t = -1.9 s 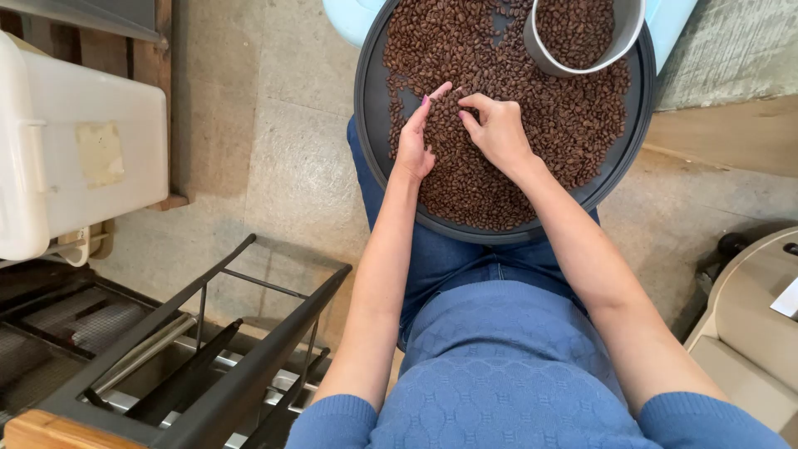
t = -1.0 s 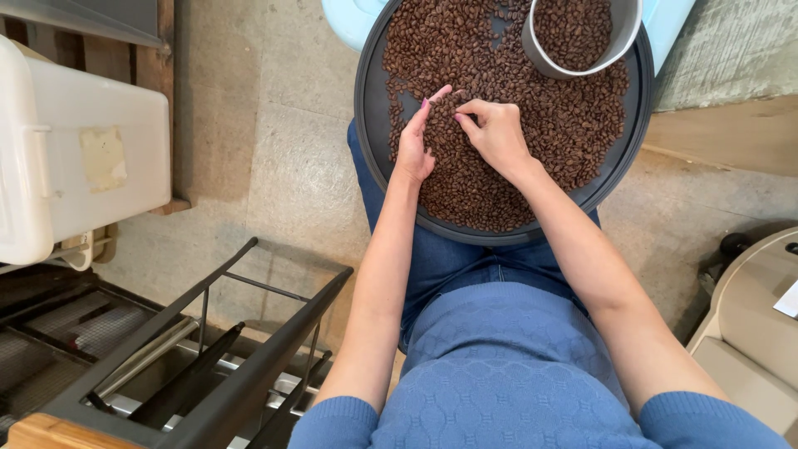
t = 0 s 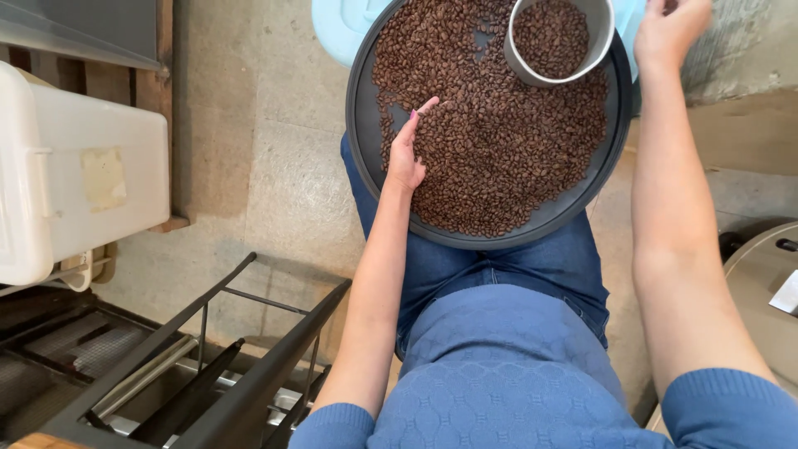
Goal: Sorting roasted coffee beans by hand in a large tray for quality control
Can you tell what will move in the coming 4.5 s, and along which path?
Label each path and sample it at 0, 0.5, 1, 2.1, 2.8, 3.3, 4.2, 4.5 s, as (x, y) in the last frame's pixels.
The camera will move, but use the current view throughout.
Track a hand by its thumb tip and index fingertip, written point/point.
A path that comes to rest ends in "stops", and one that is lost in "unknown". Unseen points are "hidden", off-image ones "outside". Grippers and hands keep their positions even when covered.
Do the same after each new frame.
left hand: (415, 112)/(439, 96) (415, 112)/(440, 96) (420, 110)/(441, 95) (420, 118)/(436, 115) (422, 121)/(443, 116) (423, 121)/(443, 116) (425, 118)/(441, 108) (421, 116)/(438, 108)
right hand: outside/(651, 2) (648, 9)/(637, 30) (536, 130)/(539, 114) (583, 136)/(581, 134) (577, 134)/(580, 131) (585, 111)/(588, 113) (587, 140)/(574, 120) (531, 138)/(520, 129)

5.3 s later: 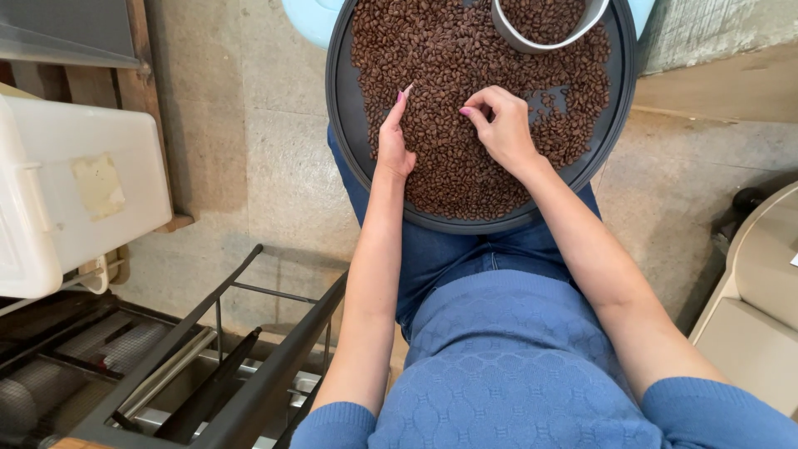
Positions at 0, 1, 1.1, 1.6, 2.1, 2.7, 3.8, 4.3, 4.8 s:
single roasted coffee bean: hidden hidden hidden hidden hidden hidden hidden (432, 113) (449, 100)
right hand: (466, 108)/(466, 106) (438, 133)/(433, 124) (433, 135)/(429, 124) (432, 132)/(428, 128) (450, 127)/(444, 126) (506, 66)/(494, 68) (450, 98)/(448, 87) (435, 111)/(433, 109) (456, 97)/(451, 100)

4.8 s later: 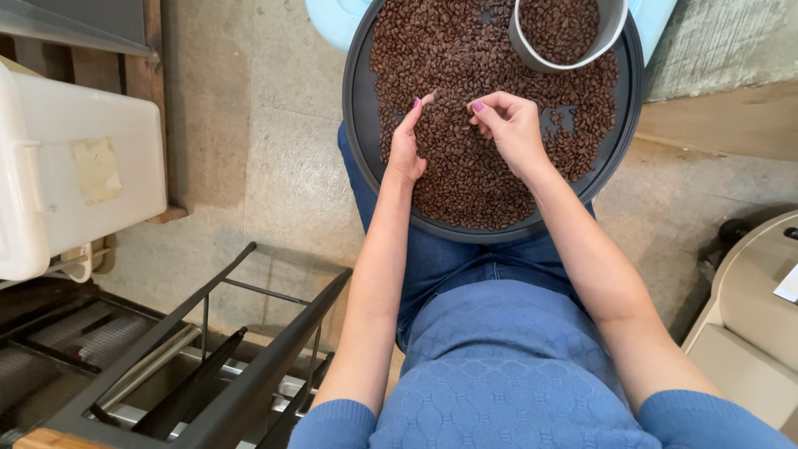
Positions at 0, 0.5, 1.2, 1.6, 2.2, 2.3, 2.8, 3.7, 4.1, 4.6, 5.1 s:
right hand: (477, 105)/(471, 108) (485, 101)/(476, 104) (477, 127)/(474, 118) (467, 123)/(464, 118) (561, 52)/(569, 39) (541, 90)/(543, 81) (503, 194)/(529, 140) (550, 109)/(547, 95) (558, 129)/(554, 125) (547, 131)/(546, 127) (551, 131)/(551, 126)

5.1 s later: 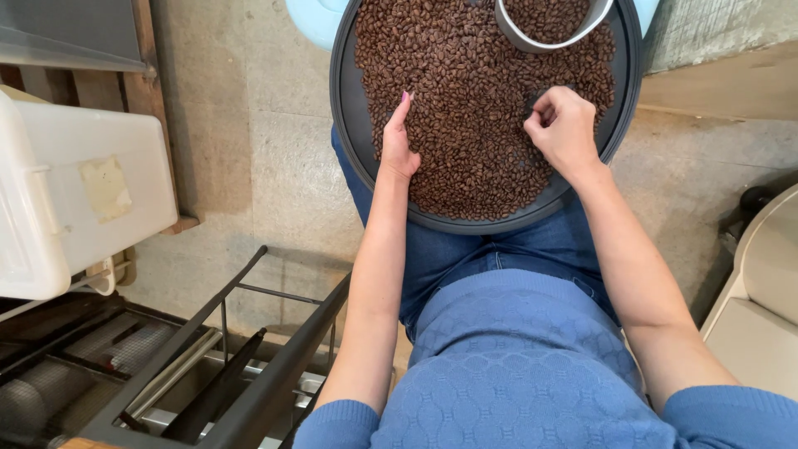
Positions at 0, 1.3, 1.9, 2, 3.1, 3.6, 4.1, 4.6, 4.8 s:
right hand: (537, 115)/(536, 110) (470, 122)/(460, 115) (482, 100)/(472, 110) (486, 103)/(471, 107) (438, 126)/(424, 112) (456, 103)/(448, 97) (437, 90)/(431, 88) (476, 96)/(464, 91) (472, 111)/(453, 113)

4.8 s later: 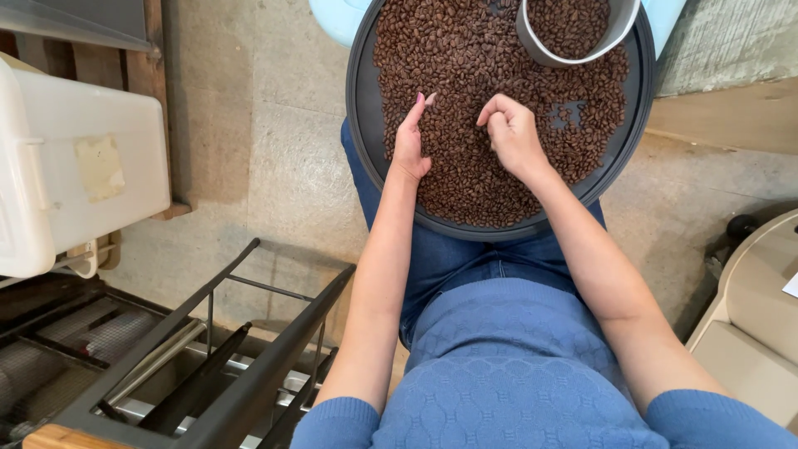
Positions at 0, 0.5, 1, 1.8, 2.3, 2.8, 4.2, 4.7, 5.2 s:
handful of roasted coffee beans: hidden hidden hidden hidden hidden (447, 120) (439, 123) stops
left hand: (419, 94)/(438, 93) (418, 93)/(437, 90) (421, 94)/(437, 90) (421, 94)/(437, 90) (417, 99)/(442, 92) (420, 99)/(451, 94) (417, 97)/(456, 87) (408, 93)/(454, 83) (400, 93)/(450, 84)
right hand: (495, 120)/(476, 120) (472, 128)/(465, 122) (470, 128)/(463, 123) (493, 120)/(476, 126) (563, 17)/(549, 10) (549, 70)/(542, 59) (446, 127)/(445, 115) (473, 117)/(466, 103) (432, 156)/(427, 137)

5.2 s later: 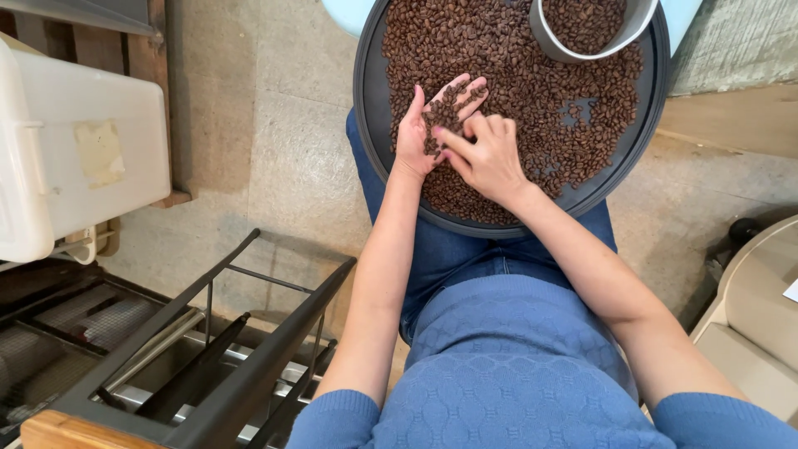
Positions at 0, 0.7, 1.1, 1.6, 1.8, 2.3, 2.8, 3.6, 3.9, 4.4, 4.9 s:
left hand: (411, 83)/(462, 76) (419, 85)/(465, 74) (420, 86)/(466, 74) (418, 87)/(462, 71) (422, 85)/(463, 70) (496, 94)/(498, 61) (534, 179)/(514, 95) (518, 161)/(486, 86) (512, 130)/(486, 76) (454, 101)/(461, 91) (443, 90)/(470, 86)
right hand: (441, 149)/(437, 129) (511, 110)/(509, 93) (464, 130)/(460, 125) (455, 123)/(455, 122) (527, 56)/(521, 63) (672, 80)/(677, 57) (628, 79)/(653, 54) (530, 91)/(541, 56) (537, 89)/(542, 57) (506, 103)/(506, 69) (496, 145)/(491, 119)

